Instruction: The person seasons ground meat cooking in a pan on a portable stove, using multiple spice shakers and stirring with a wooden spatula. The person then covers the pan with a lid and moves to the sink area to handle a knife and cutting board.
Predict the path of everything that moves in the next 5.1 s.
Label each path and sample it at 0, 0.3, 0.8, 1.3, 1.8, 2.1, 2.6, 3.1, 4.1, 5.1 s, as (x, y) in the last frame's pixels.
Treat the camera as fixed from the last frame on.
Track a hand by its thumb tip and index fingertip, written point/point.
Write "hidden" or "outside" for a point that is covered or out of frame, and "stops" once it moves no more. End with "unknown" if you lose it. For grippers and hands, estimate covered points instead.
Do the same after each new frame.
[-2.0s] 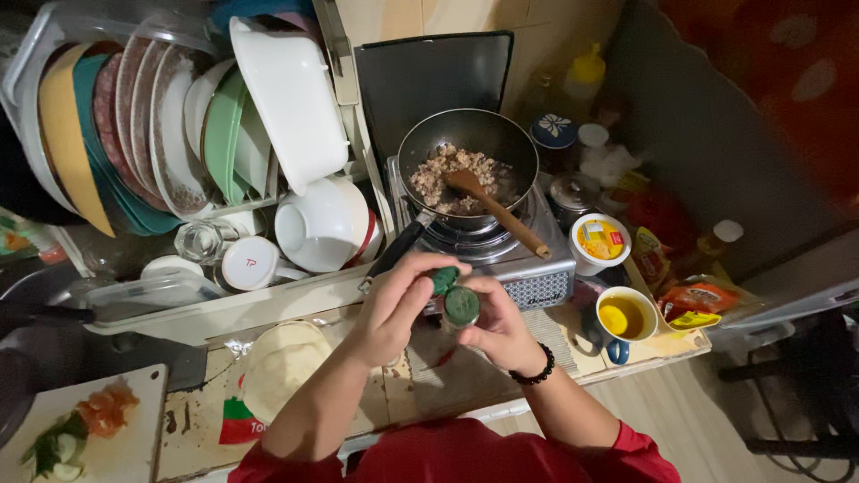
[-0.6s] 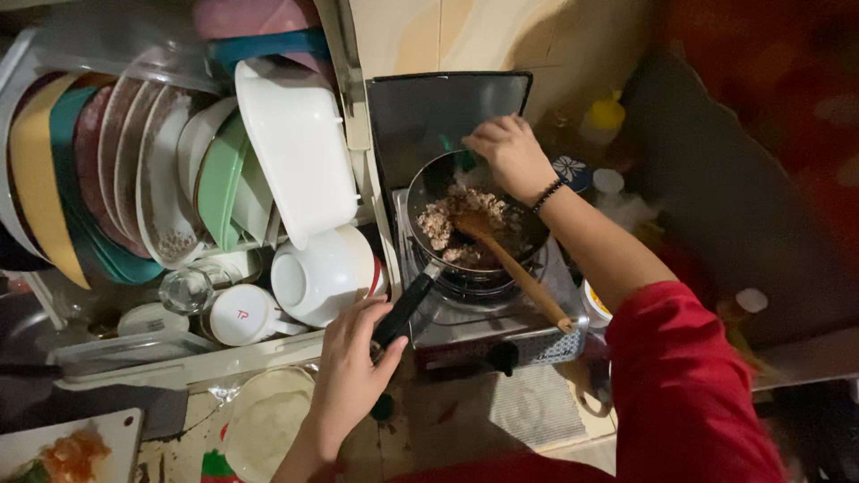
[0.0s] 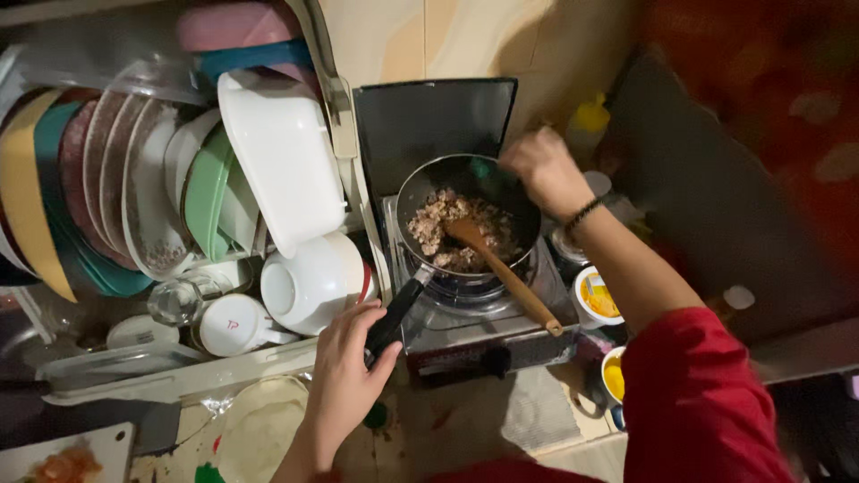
green-capped spice shaker: (494, 166) (514, 175) (483, 134) (444, 150) (488, 135) (505, 177) (527, 154) (472, 144) (491, 273) (328, 408)
black frying pan: (467, 216) (471, 217) (472, 214) (469, 214) (467, 210) (470, 214) (468, 213) (479, 215) (433, 250) (433, 250)
left hand: (397, 344)/(379, 310) (397, 344)/(379, 308) (398, 343)/(380, 310) (401, 342)/(383, 308) (402, 342)/(383, 308) (401, 342)/(383, 307) (400, 341)/(382, 307) (396, 345)/(376, 311) (316, 433)/(288, 407) (320, 400)/(307, 376)
right hand: (524, 169)/(507, 156) (547, 173)/(532, 163) (506, 144)/(489, 130) (465, 162)/(454, 148) (503, 154)/(488, 144) (534, 168)/(518, 160) (547, 170)/(529, 156) (504, 141)/(485, 128) (487, 292)/(497, 235) (483, 358)/(479, 329)

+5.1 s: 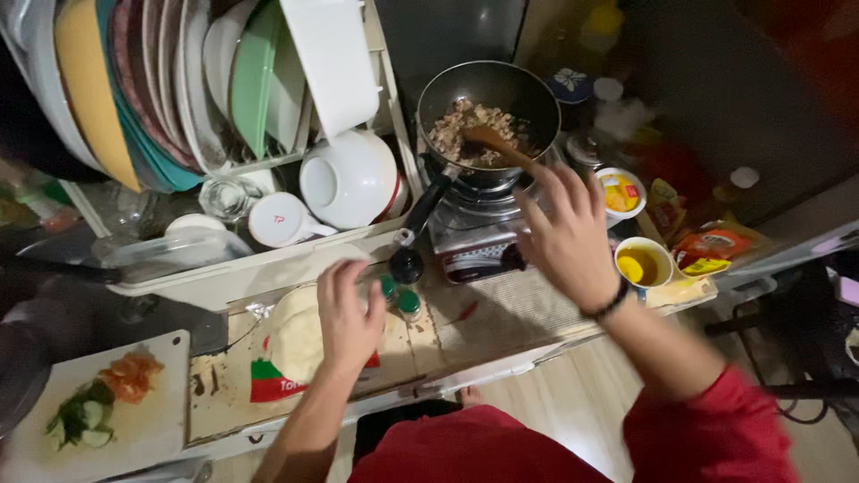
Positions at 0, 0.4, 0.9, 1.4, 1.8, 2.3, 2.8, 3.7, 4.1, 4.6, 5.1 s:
wooden spatula: (515, 156) (526, 119) (538, 123) (522, 141) (539, 113) (527, 118) (550, 115) (579, 107) (562, 119) (529, 108) (550, 98)
black frying pan: (489, 117) (502, 91) (519, 86) (522, 89) (520, 81) stops
left hand: (378, 286)/(365, 262) (438, 223)/(432, 188) (434, 222)/(433, 192) (437, 224)/(438, 193) (436, 219)/(437, 189) stops
right hand: (527, 234)/(523, 204) (574, 129)/(562, 118) (575, 128)/(561, 118) (557, 130)/(547, 124) (576, 114)/(567, 114) (561, 129)/(550, 123) (597, 115)/(585, 105) (630, 82)/(609, 90) (619, 113)/(592, 114) (564, 125)/(551, 120) (599, 102)/(577, 102)

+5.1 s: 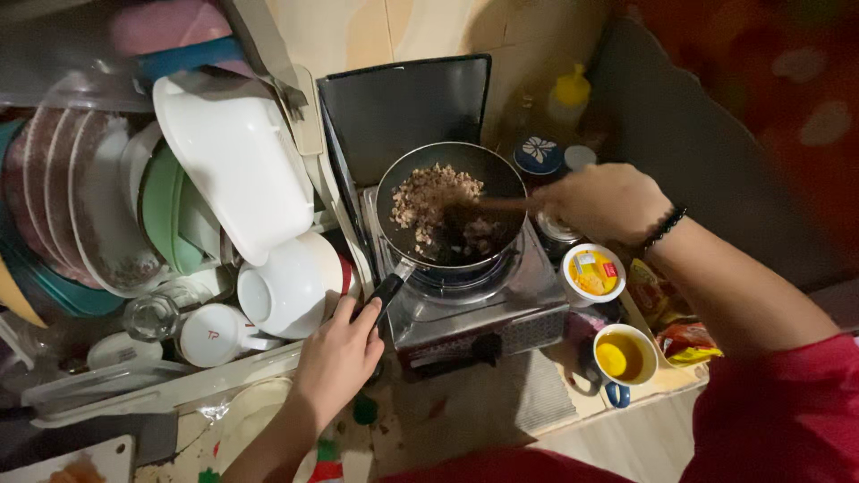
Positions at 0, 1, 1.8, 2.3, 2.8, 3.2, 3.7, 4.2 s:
wooden spatula: (499, 205) (483, 230) (465, 238) (504, 207) (470, 233) (488, 232) (505, 214) (498, 178)
right hand: (551, 211)/(530, 205) (516, 233)/(514, 235) (517, 242)/(519, 243) (548, 223)/(530, 217) (517, 237)/(505, 231) (525, 248)/(524, 241) (558, 227)/(557, 219) (537, 211)/(518, 193)

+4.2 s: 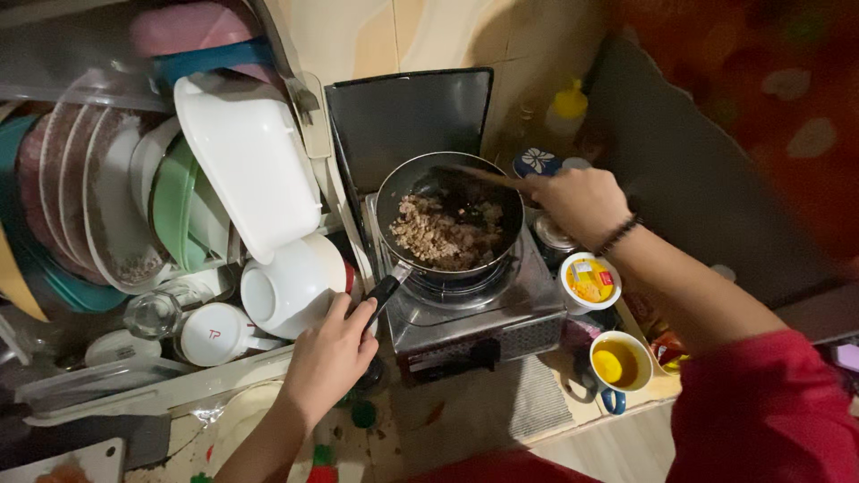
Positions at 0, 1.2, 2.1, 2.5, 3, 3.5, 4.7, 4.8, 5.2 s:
wooden spatula: (498, 180) (485, 228) (494, 220) (496, 219) (468, 247) (487, 208) (470, 222) (475, 237) (465, 233)
right hand: (536, 213)/(517, 194) (531, 218)/(526, 219) (545, 225)/(540, 221) (522, 222)/(513, 215) (509, 241)/(505, 231) (520, 225)/(497, 215) (507, 232)/(491, 216) (504, 245)/(484, 228) (509, 242)/(474, 217)

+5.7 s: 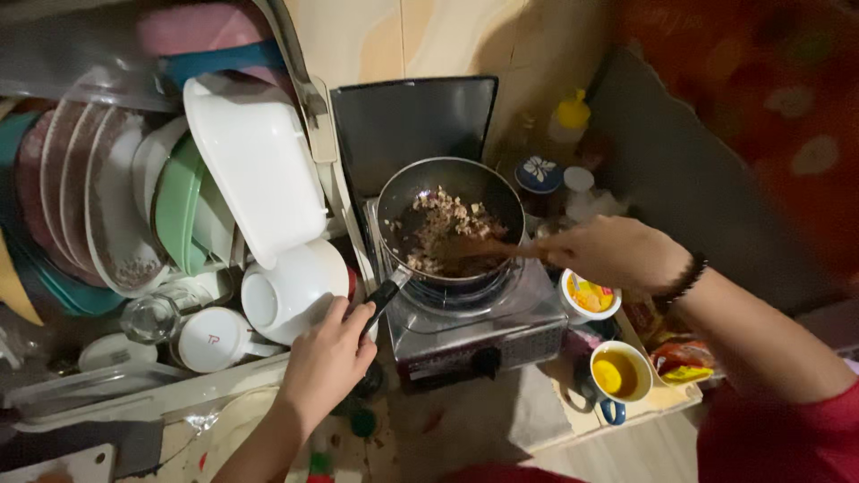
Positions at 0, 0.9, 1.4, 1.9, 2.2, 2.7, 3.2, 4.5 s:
wooden spatula: (503, 250) (531, 224) (462, 259) (455, 236) (486, 218) (472, 239) (485, 234) (508, 258)
right hand: (550, 267)/(523, 254) (574, 219)/(558, 221) (512, 267)/(497, 263) (503, 248)/(484, 243) (519, 241)/(505, 237) (511, 253)/(488, 231) (520, 244)/(503, 230) (556, 258)/(527, 248)

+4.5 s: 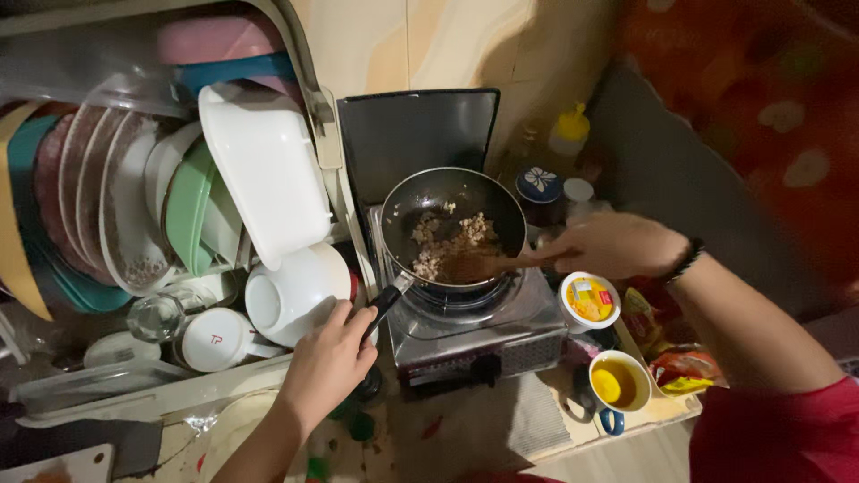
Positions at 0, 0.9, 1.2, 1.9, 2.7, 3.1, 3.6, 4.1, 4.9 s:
wooden spatula: (507, 263) (525, 214) (518, 262) (511, 240) (503, 220) (502, 238) (471, 268) (497, 242) (511, 231)
right hand: (554, 263)/(525, 253) (568, 211)/(554, 211) (560, 248)/(547, 248) (552, 249)/(541, 235) (536, 243)/(503, 225) (553, 247)/(523, 236) (530, 267)/(512, 257) (529, 258)/(520, 253) (553, 245)/(528, 232)

